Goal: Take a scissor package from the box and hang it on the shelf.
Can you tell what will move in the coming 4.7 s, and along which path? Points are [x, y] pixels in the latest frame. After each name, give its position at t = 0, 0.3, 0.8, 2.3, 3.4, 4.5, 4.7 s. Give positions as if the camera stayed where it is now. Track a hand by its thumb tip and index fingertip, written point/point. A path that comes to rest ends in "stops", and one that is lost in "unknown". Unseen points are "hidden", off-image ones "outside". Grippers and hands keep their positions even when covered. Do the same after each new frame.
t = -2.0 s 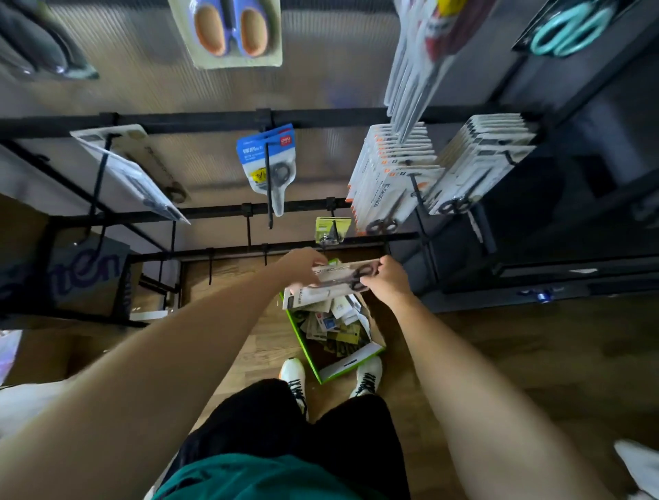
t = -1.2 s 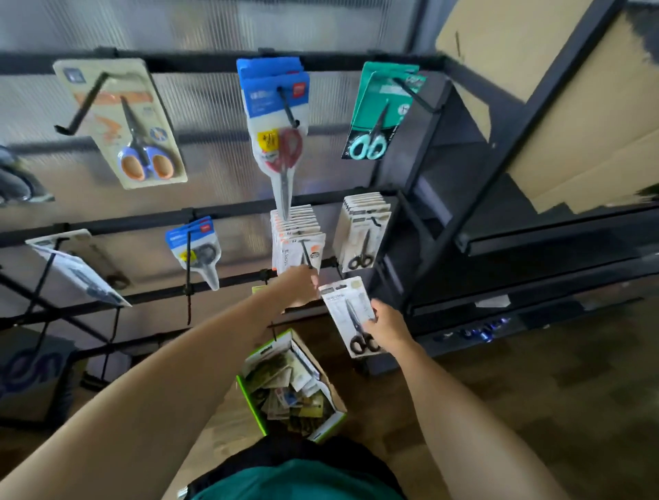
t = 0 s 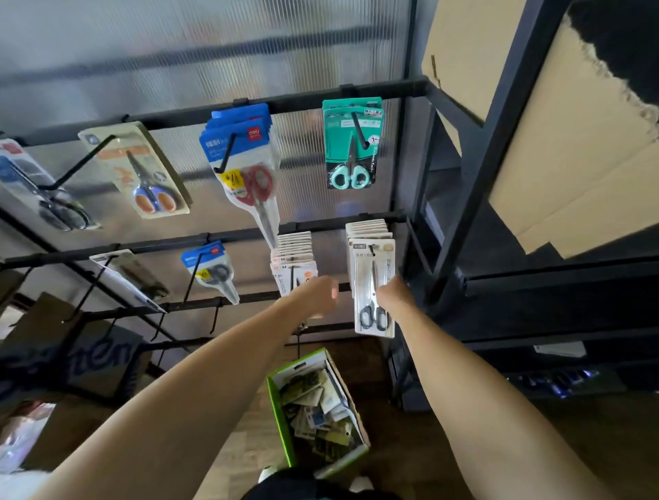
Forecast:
white package of black scissors: [374, 288] [367, 271] stops
left hand: [330, 298]/[334, 298] [339, 317]/[340, 312] [319, 390]/[318, 387] [326, 443]/[335, 425] [308, 439]/[323, 426] [311, 422]/[319, 413] [311, 415]/[320, 403]
right hand: [387, 292]/[392, 281] [386, 312]/[397, 301] [346, 429]/[356, 427] [337, 446]/[343, 444] [334, 450]/[354, 439] [331, 453]/[345, 449] [331, 449]/[348, 442]

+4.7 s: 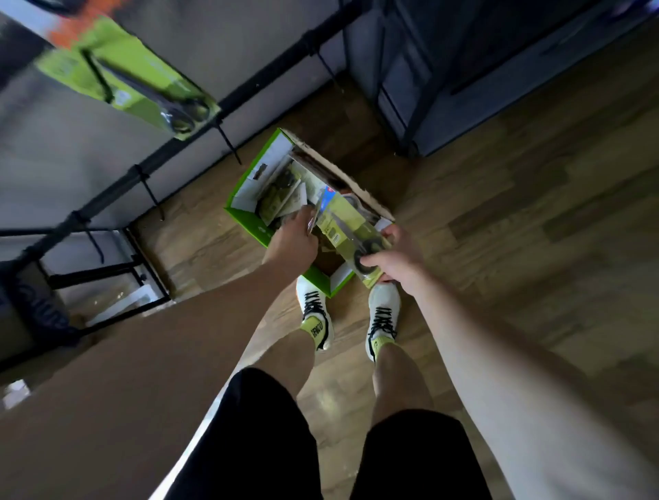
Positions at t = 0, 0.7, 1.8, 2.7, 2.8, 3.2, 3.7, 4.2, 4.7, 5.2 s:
yellow-green scissor package: [353, 238] hidden [130, 254] [112, 127] [106, 111] outside stops
yellow-green scissor package: [314, 216] [79, 304] outside [26, 244] [21, 242] [14, 254] [4, 263] [39, 238] outside [66, 234]
left hand: [306, 234]/[312, 211] [22, 345]/[2, 192] outside outside outside outside outside outside outside outside
right hand: [358, 261]/[376, 238] [289, 466]/[302, 392] [199, 243]/[238, 209] [190, 158]/[208, 147] [193, 152]/[223, 129] [164, 201]/[149, 201] outside outside outside [9, 185]/[53, 163]

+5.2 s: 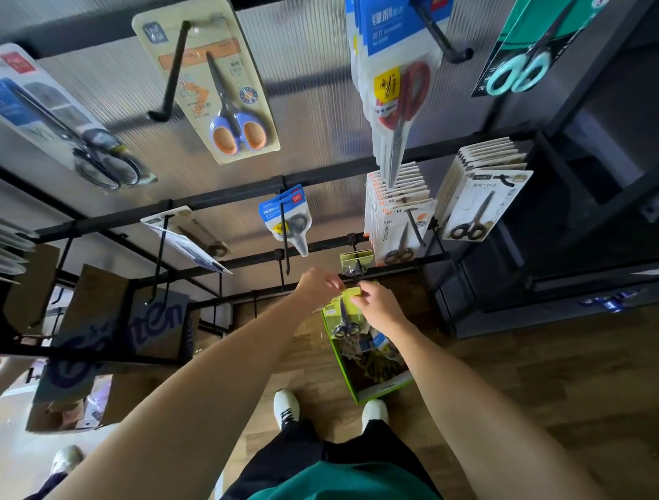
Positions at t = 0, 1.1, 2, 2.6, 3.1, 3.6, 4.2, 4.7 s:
yellow-green scissor package: [345, 314] [365, 301] [358, 267] stops
left hand: [334, 292]/[343, 290] [329, 287]/[336, 288] [350, 307]/[348, 307] [367, 354]/[366, 354] [363, 358]/[364, 357] [373, 367]/[366, 358] [363, 365]/[362, 361] [354, 366]/[357, 362]
right hand: [352, 297]/[356, 293] [375, 280]/[382, 275] [382, 325]/[387, 331] [380, 379]/[384, 379] [380, 378]/[385, 372] [389, 367]/[399, 365] [388, 368]/[393, 368] [374, 374]/[374, 379]

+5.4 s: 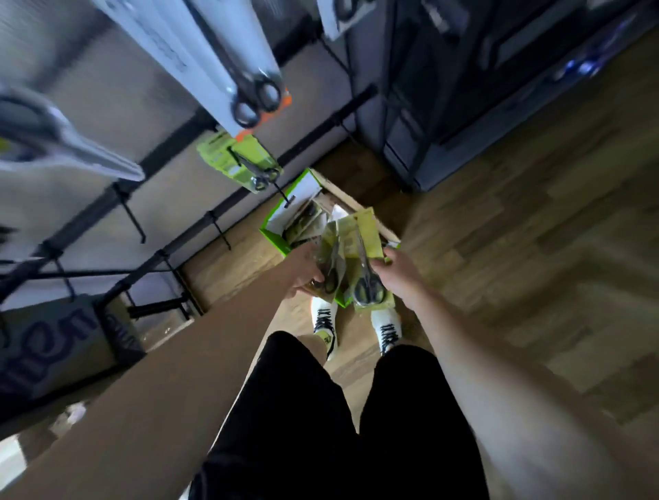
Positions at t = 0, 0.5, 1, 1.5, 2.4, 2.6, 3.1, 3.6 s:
yellow-green scissor package: [364, 260] [320, 291] [267, 297] [268, 213] [224, 154] [224, 154] [224, 154] hidden
yellow-green scissor package: [326, 263] [251, 274] [214, 282] [198, 261] [220, 250] [236, 251] [275, 220] [254, 169]
left hand: [320, 280]/[323, 250] [243, 304]/[240, 299] [192, 309]/[194, 284] [168, 273]/[167, 262] [204, 251]/[200, 244] [214, 250]/[213, 247] [195, 244]/[200, 230] [181, 231]/[188, 227]
right hand: [372, 259]/[372, 256] [344, 272]/[334, 266] [310, 268]/[308, 269] [294, 202]/[297, 184] [291, 193]/[289, 188] [266, 230]/[255, 225] [269, 186]/[275, 175] [267, 158]/[281, 153]

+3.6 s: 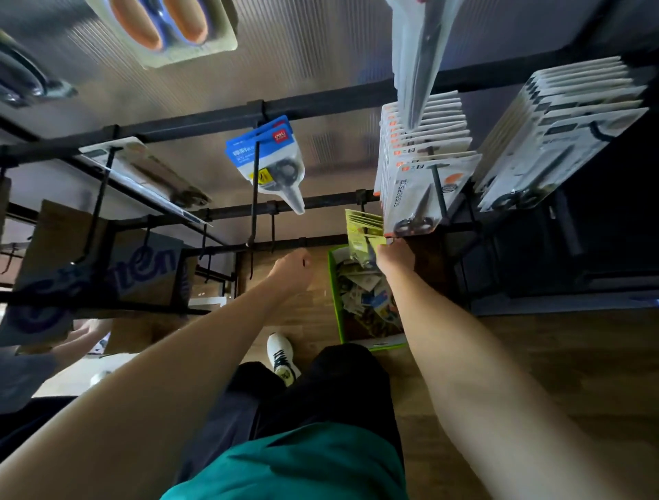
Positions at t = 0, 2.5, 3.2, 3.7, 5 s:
yellow-green scissor package: hidden [373, 323] [384, 333] [400, 343] [362, 295]
yellow-green scissor package: hidden [359, 316] [355, 326] [354, 328] [309, 289]
left hand: [308, 265]/[311, 263] [360, 314]/[346, 303] [353, 330]/[352, 325] [350, 344]/[355, 323] [293, 288]/[300, 284]
right hand: [385, 247]/[394, 246] [371, 318]/[377, 323] [382, 335]/[383, 339] [392, 356]/[399, 345] [375, 284]/[376, 281]

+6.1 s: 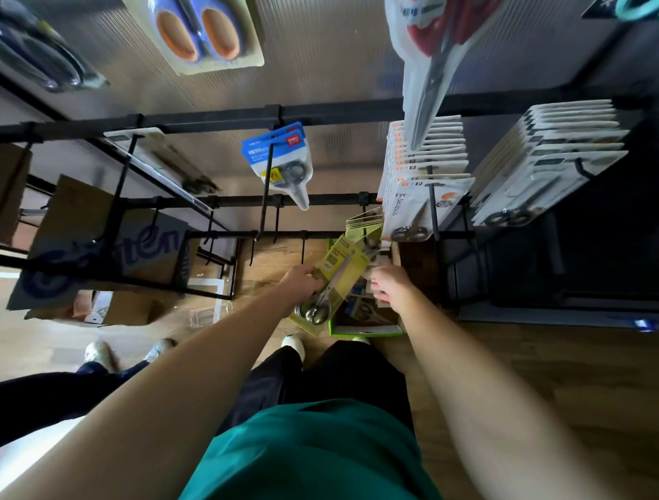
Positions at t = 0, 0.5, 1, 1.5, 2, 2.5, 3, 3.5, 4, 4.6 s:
yellow-green scissor package: [329, 285] [360, 287] [361, 270] [361, 241] stops
white and orange scissor package: [388, 284] [388, 284] [388, 284] [388, 284] [388, 284] [388, 284] [388, 283] [370, 281] [367, 297] [349, 308]
white package with pale green back label: hidden hidden hidden hidden hidden hidden hidden [383, 302] [377, 315] [380, 325]
left hand: [324, 281]/[326, 277] [324, 284]/[324, 279] [318, 261]/[315, 265] [329, 276]/[323, 278] [352, 319]/[350, 314] [364, 306]/[362, 300] [381, 299]/[392, 285] [353, 297]/[369, 284] [363, 300]/[367, 294] [355, 291]/[352, 290]
right hand: [374, 276]/[372, 274] [380, 266]/[381, 267] [382, 248]/[385, 245] [377, 287]/[388, 293] [369, 343]/[380, 344] [372, 328]/[381, 323] [383, 311]/[386, 313] [380, 304]/[378, 307] [378, 330]/[384, 329] [396, 329]/[401, 318]

